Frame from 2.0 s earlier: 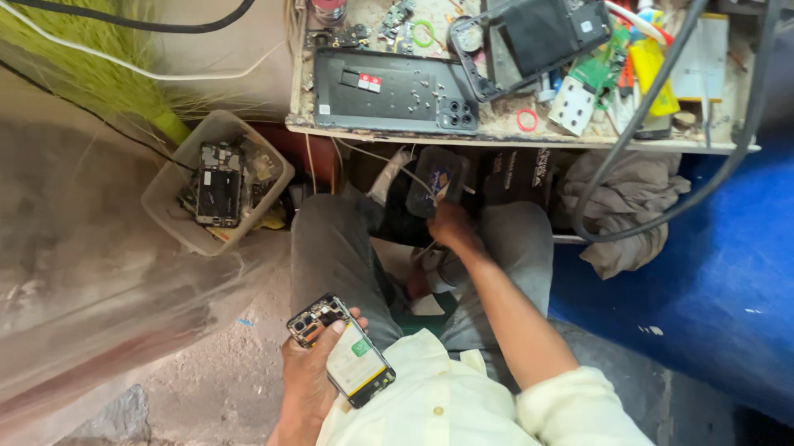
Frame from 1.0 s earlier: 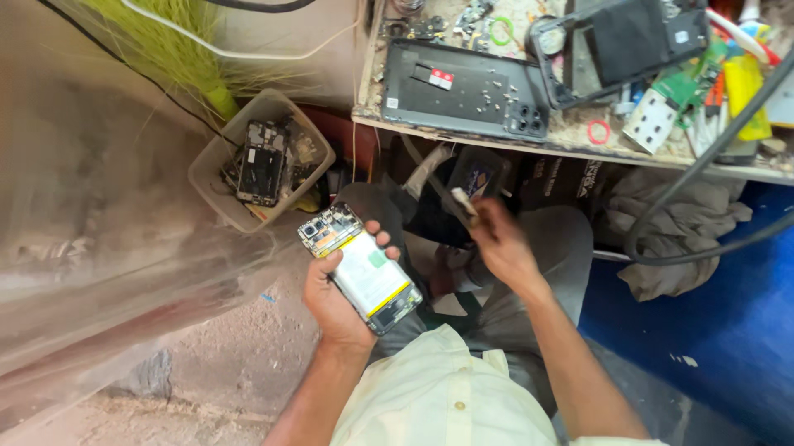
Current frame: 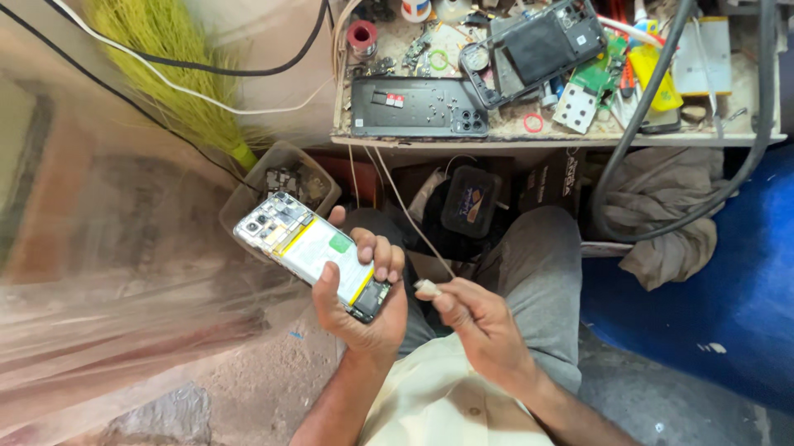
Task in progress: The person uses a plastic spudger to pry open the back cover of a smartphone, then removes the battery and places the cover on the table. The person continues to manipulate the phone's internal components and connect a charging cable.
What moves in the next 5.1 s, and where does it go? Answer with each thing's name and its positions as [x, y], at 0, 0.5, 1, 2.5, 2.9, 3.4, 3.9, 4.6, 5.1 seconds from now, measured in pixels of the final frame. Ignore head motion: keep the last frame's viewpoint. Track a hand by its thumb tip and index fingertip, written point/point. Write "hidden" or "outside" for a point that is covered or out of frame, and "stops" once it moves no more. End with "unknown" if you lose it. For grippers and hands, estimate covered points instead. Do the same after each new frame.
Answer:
opened smartphone with exposed battery: [314, 255] [310, 259] [309, 268] [373, 258] [368, 266] [365, 273] [361, 278] stops
white charging cable: [409, 217] [421, 218] [422, 219] [390, 219] [392, 211] [397, 206] [398, 201] [401, 200] [395, 201]
left hand: [327, 271]/[341, 213] [323, 274]/[334, 214] [345, 291]/[329, 218] [431, 306]/[355, 235] [422, 315]/[355, 229] [422, 321]/[357, 230] [417, 329]/[357, 228] stops
right hand: [437, 304]/[422, 296] [407, 321]/[404, 300] [409, 326]/[406, 304] [431, 311]/[418, 314] [427, 321]/[419, 318] [423, 326]/[419, 322] stops

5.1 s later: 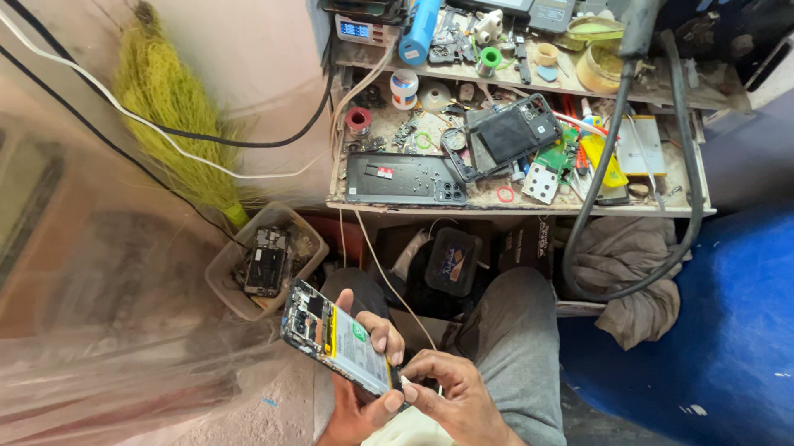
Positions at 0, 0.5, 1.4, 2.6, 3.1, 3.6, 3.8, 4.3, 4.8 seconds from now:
opened smartphone with exposed battery: [345, 342] [343, 341] [338, 343] [273, 328] [299, 322] [303, 323] [308, 326] [312, 331] [359, 307]
white charging cable: [380, 268] [382, 268] [380, 267] [386, 265] [390, 282] [380, 286] [386, 282] [381, 283] [359, 242]
left hand: [398, 390]/[342, 294] [398, 391]/[341, 293] [395, 393]/[338, 293] [333, 375]/[293, 279] [332, 374]/[321, 280] [347, 374]/[322, 280] [354, 375]/[327, 282] [369, 377]/[324, 282] [403, 348]/[334, 289]
right hand: [404, 391]/[400, 386] [404, 392]/[403, 388] [403, 394]/[400, 387] [411, 386]/[414, 383] [397, 389]/[391, 371] [387, 385]/[382, 369] [387, 385]/[383, 371] [388, 385]/[383, 372] [398, 382]/[392, 356]

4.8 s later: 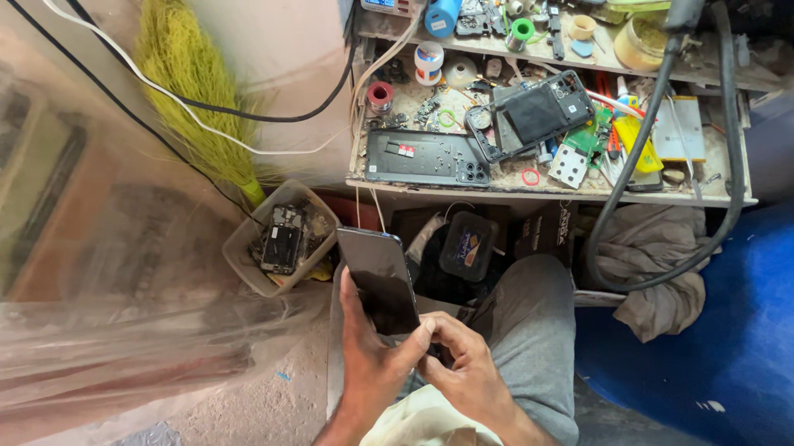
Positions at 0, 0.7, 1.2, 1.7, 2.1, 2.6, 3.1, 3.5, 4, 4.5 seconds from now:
opened smartphone with exposed battery: [380, 285] [387, 307] [398, 313] [402, 318] [347, 300] [356, 305] [362, 303] [368, 297] [371, 304] [379, 306]
white charging cable: [380, 218] [385, 219] [386, 218] [386, 219] [393, 255] [403, 252] [411, 249] [408, 249] [415, 253] [427, 239]
left hand: [424, 328]/[354, 265] [397, 371]/[419, 311] [406, 372]/[424, 314] [418, 378]/[417, 300] [372, 340]/[374, 258] [386, 333]/[380, 257] [384, 326]/[388, 261] [384, 308]/[389, 271] [352, 308]/[388, 290] [411, 332]/[412, 319]
right hand: [416, 361]/[411, 335] [406, 328]/[404, 277] [397, 330]/[404, 279] [408, 330]/[403, 291] [430, 330]/[427, 311] [422, 337]/[419, 330] [422, 341]/[417, 334] [425, 337]/[419, 328] [434, 332]/[428, 326] [446, 318]/[435, 303]

